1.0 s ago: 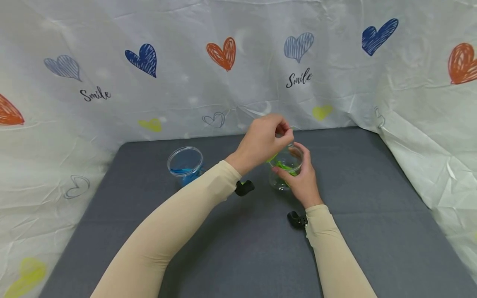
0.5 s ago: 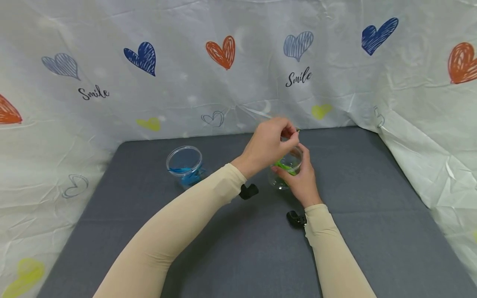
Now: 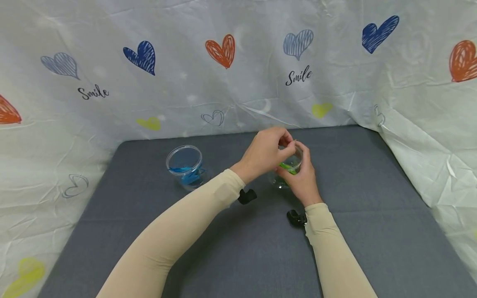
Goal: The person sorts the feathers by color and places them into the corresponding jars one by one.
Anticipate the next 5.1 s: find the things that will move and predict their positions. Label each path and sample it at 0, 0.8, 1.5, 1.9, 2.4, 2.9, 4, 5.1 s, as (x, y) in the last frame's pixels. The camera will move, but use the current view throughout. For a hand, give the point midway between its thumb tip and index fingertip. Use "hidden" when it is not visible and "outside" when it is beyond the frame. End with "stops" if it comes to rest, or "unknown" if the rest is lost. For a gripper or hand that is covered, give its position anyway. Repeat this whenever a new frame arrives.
green feather: hidden hidden (232, 184) (232, 184) (232, 184) (233, 184) (241, 169) (276, 156)
left hand: (277, 145) (272, 151) (234, 161) (214, 178) (202, 185) (204, 186) (210, 181) (246, 154)

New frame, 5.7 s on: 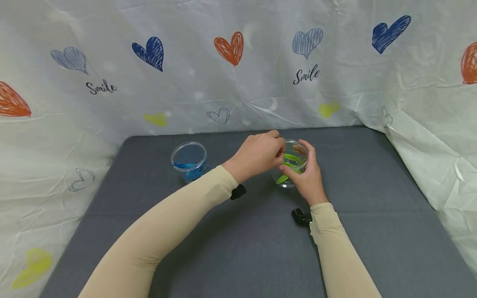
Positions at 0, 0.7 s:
left hand: (264, 154) (239, 152)

